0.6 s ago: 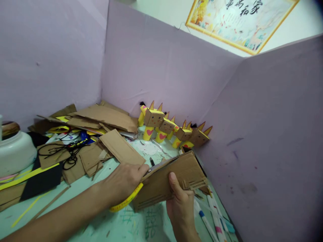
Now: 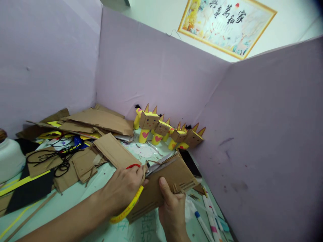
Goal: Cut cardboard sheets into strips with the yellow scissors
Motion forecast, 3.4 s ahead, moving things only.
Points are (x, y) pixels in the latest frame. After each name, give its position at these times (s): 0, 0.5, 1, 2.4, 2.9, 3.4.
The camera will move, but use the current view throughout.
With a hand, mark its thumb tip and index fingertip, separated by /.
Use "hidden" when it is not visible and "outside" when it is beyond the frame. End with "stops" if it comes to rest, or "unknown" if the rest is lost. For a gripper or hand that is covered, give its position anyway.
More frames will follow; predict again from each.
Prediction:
scissors with yellow and red handles: (143, 179) (142, 182) (144, 178) hidden (116, 164) (135, 184)
creased cardboard sheet: (163, 185) (161, 186) (158, 189) (150, 194) (147, 199) (152, 188)
right hand: (161, 178)/(162, 172) (162, 178)/(162, 171) (159, 179)/(160, 170) (158, 180)/(162, 168) (158, 176)/(161, 166) (161, 176)/(166, 161)

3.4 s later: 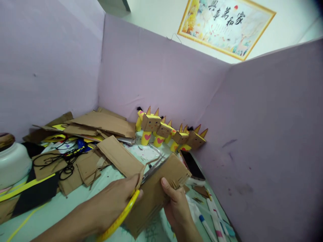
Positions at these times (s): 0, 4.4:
scissors with yellow and red handles: (139, 187) (125, 180)
creased cardboard sheet: (155, 192) (170, 173)
left hand: (143, 192)/(142, 195) (144, 178)/(132, 170)
right hand: (164, 179)/(169, 164) (157, 180)/(162, 167)

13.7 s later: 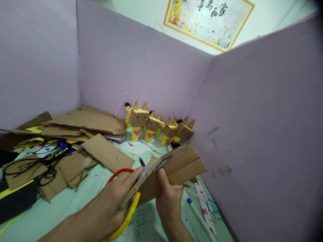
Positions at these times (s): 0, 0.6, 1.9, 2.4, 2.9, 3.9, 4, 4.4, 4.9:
scissors with yellow and red handles: hidden (131, 192) hidden hidden hidden hidden (112, 178) (87, 153) (99, 158)
creased cardboard sheet: (168, 173) (163, 174) (151, 183) (145, 192) (143, 195) (139, 208) (137, 210) (137, 201) (139, 204)
right hand: (161, 169)/(169, 160) (159, 171)/(166, 159) (146, 178)/(154, 162) (160, 167)/(163, 157) (154, 172)/(158, 161) (147, 169)/(149, 164) (148, 169)/(149, 163) (150, 169)/(151, 161) (151, 169)/(153, 161)

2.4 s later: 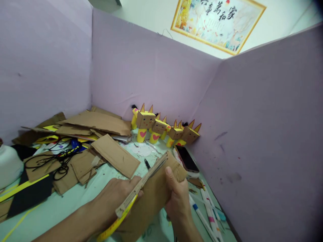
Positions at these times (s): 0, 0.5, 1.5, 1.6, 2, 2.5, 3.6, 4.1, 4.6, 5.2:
scissors with yellow and red handles: hidden hidden hidden (120, 177) (97, 152) (109, 158) hidden hidden hidden (114, 165)
creased cardboard sheet: (151, 194) (149, 197) (145, 209) (143, 211) (143, 202) (145, 205) (135, 206) (139, 192) (150, 206) (145, 205)
cardboard sheet with a white label: (116, 156) (116, 156) (116, 156) (116, 156) (116, 156) (116, 156) (116, 156) (120, 171) (126, 186) (121, 186)
right hand: (167, 170)/(169, 160) (160, 174)/(164, 163) (154, 171)/(155, 166) (155, 171)/(155, 165) (156, 171)/(157, 164) (157, 171)/(159, 164) (141, 195)/(135, 178) (148, 178)/(147, 167) (156, 171)/(156, 169) (150, 173)/(149, 174)

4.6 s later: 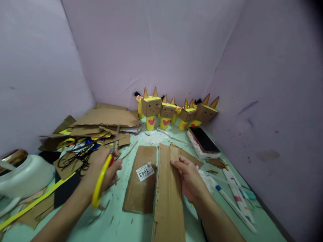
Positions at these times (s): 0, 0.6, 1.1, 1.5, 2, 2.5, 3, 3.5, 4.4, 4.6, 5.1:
scissors with yellow and red handles: hidden (127, 159) (129, 170) (122, 163) (132, 169) (136, 173) (112, 154) (119, 166) (120, 154) (125, 161) (111, 169)
creased cardboard sheet: (169, 195) (164, 194) (164, 190) (154, 195) (154, 196) (152, 198) (136, 162) (138, 163) (164, 162) (168, 162) (150, 184)
cardboard sheet with a white label: (141, 179) (138, 178) (144, 191) (139, 180) (144, 185) (146, 188) (130, 158) (138, 157) (162, 160) (165, 160) (147, 180)
right hand: (170, 161)/(170, 158) (165, 162)/(163, 163) (160, 164)/(153, 163) (153, 170)/(150, 170) (165, 159)/(165, 161) (162, 159)/(169, 161) (141, 196)/(148, 160) (147, 179)/(145, 177) (171, 157)/(168, 153) (174, 155)/(172, 152) (159, 167)/(149, 174)

